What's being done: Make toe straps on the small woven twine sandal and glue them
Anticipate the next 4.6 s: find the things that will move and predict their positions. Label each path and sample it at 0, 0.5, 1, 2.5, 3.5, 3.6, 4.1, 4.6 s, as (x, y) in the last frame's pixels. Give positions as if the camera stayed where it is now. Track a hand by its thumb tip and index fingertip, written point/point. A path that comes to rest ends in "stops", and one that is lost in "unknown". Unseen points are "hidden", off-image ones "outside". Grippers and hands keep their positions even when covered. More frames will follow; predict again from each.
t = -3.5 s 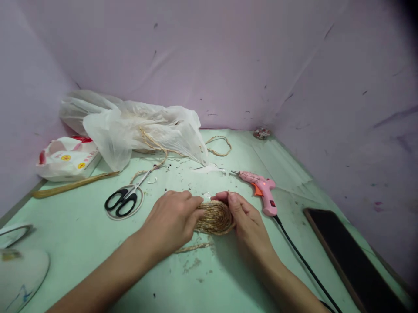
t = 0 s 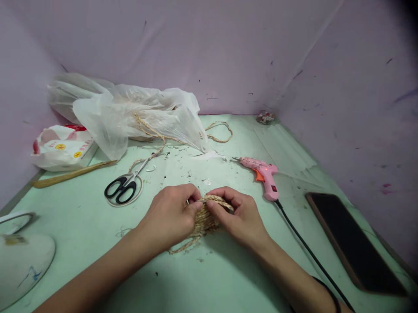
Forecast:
small woven twine sandal: (204, 218) (201, 217) (205, 218) (197, 234) (201, 213) (201, 213) (208, 217) (211, 223)
left hand: (198, 202)/(198, 208) (196, 205)/(199, 217) (193, 212)/(198, 223) (202, 209)/(204, 196) (196, 194)/(197, 189) (195, 193)/(194, 187) (198, 196)/(191, 189) (200, 199)/(193, 183)
right hand: (211, 204)/(206, 201) (216, 213)/(207, 211) (210, 219)/(202, 215) (208, 198)/(202, 198) (208, 198)/(208, 183) (208, 199)/(207, 184) (217, 203)/(215, 187) (206, 200)/(209, 189)

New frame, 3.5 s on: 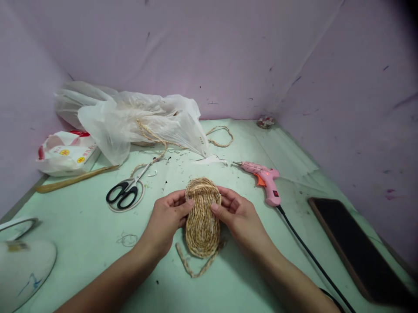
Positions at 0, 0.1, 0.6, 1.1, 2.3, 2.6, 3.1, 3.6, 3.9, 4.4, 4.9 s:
small woven twine sandal: (202, 219) (203, 219) (210, 223) (212, 229) (214, 229) (212, 227) (212, 231) (211, 231) (204, 221) (203, 224) (203, 225)
left hand: (197, 200)/(198, 195) (196, 199)/(195, 193) (200, 202)/(193, 194) (201, 204)/(194, 189) (197, 204)/(195, 199) (199, 205)/(198, 196) (200, 211)/(200, 208) (201, 208)/(199, 207) (194, 202)/(192, 199) stops
right hand: (209, 204)/(209, 189) (210, 205)/(209, 190) (219, 209)/(217, 193) (207, 206)/(211, 194) (210, 203)/(217, 190) (209, 204)/(216, 189) (207, 210)/(214, 192) (207, 209)/(214, 191) (215, 207)/(216, 188) (213, 207)/(216, 200) (213, 209)/(216, 203)

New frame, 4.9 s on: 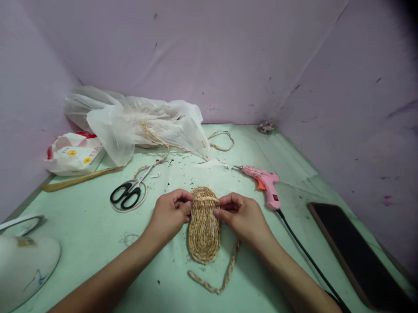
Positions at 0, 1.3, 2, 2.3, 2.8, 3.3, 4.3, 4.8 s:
small woven twine sandal: (204, 226) (212, 242) (208, 233) (204, 226) (192, 226) (197, 225) (202, 238) (202, 238)
short braided twine strand: (222, 290) (222, 290) (222, 290) (222, 290) (222, 290) (222, 301) (235, 207) (207, 180)
left hand: (195, 205)/(194, 204) (205, 220)/(206, 223) (198, 209)/(197, 208) (198, 208)/(199, 195) (200, 207)/(198, 193) (196, 203)/(192, 194) (206, 204)/(206, 202) (180, 183)/(176, 184)
right hand: (214, 211)/(217, 205) (209, 219)/(213, 191) (211, 214)/(215, 187) (220, 210)/(219, 185) (226, 211)/(220, 199) (230, 302)/outside (232, 196)/(235, 196) (235, 196)/(222, 189)

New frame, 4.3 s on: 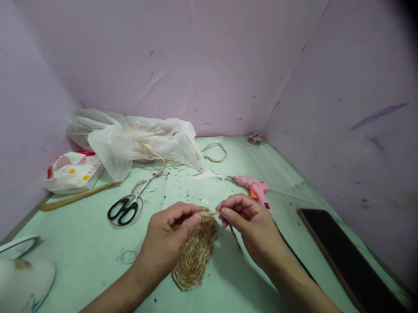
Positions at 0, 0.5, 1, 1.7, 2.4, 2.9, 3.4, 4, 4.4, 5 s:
small woven twine sandal: (196, 252) (196, 252) (196, 252) (196, 252) (196, 252) (196, 252) (196, 252) (201, 253) (201, 237) (204, 255)
short braided twine strand: (223, 217) (199, 193) (211, 199) (213, 226) (210, 202) (211, 215) (211, 215) (207, 218) (211, 202) (221, 223)
left hand: (199, 216)/(199, 214) (176, 196)/(172, 198) (185, 206)/(182, 209) (213, 227)/(216, 236) (193, 217)/(191, 226) (203, 218)/(200, 224) (206, 220)/(200, 226) (207, 221)/(202, 226) (198, 211)/(193, 217) (207, 232)/(205, 234)
right hand: (222, 207)/(225, 206) (225, 207)/(214, 201) (240, 192)/(235, 191) (215, 232)/(204, 238) (214, 203)/(214, 207) (216, 219)/(216, 223) (216, 220)/(217, 225) (212, 217)/(211, 222) (220, 207)/(217, 205) (218, 229)/(218, 228)

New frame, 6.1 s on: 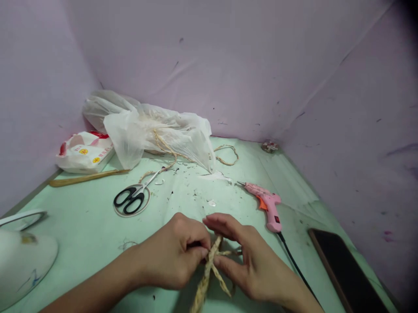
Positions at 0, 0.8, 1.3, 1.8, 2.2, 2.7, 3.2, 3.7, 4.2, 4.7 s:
small woven twine sandal: (206, 276) (209, 304) outside outside (178, 289) (184, 263) (190, 266) (190, 265) (198, 289) (202, 311)
short braided twine strand: (226, 253) (217, 272) (203, 282) (202, 284) (219, 246) (210, 225) (211, 226) (217, 234) (212, 236) (209, 266)
left hand: (204, 252)/(207, 267) (194, 298)/(207, 303) (190, 311)/outside (189, 304)/outside (190, 239)/(187, 247) (184, 225)/(187, 218) (187, 243)/(189, 215) (189, 240)/(188, 218) (192, 239)/(194, 235) (199, 268)/(187, 270)
right hand: (217, 261)/(207, 227) (214, 300)/(189, 245) outside/(188, 271) (197, 310)/(188, 269) (213, 249)/(203, 223) (209, 234)/(210, 214) (216, 254)/(206, 209) (225, 252)/(210, 215) (204, 240)/(202, 238) (199, 270)/(195, 274)

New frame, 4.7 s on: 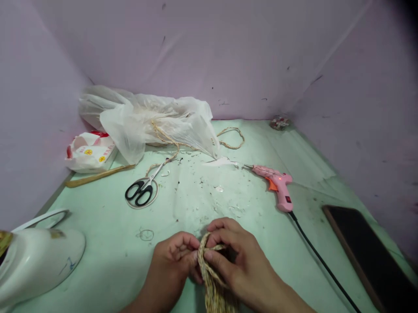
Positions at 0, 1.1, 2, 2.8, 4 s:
small woven twine sandal: (216, 285) (227, 288) (207, 262) (203, 267) (209, 263)
short braided twine strand: (219, 248) (228, 256) (209, 228) hidden hidden
left hand: (209, 250)/(199, 252) (208, 272)/(207, 278) (195, 235)/(192, 230) (195, 241)/(198, 221) (206, 245)/(211, 251)
right hand: (210, 251)/(206, 255) (232, 258)/(222, 249) (222, 241)/(217, 233) (209, 242)/(203, 235) (215, 232)/(207, 233)

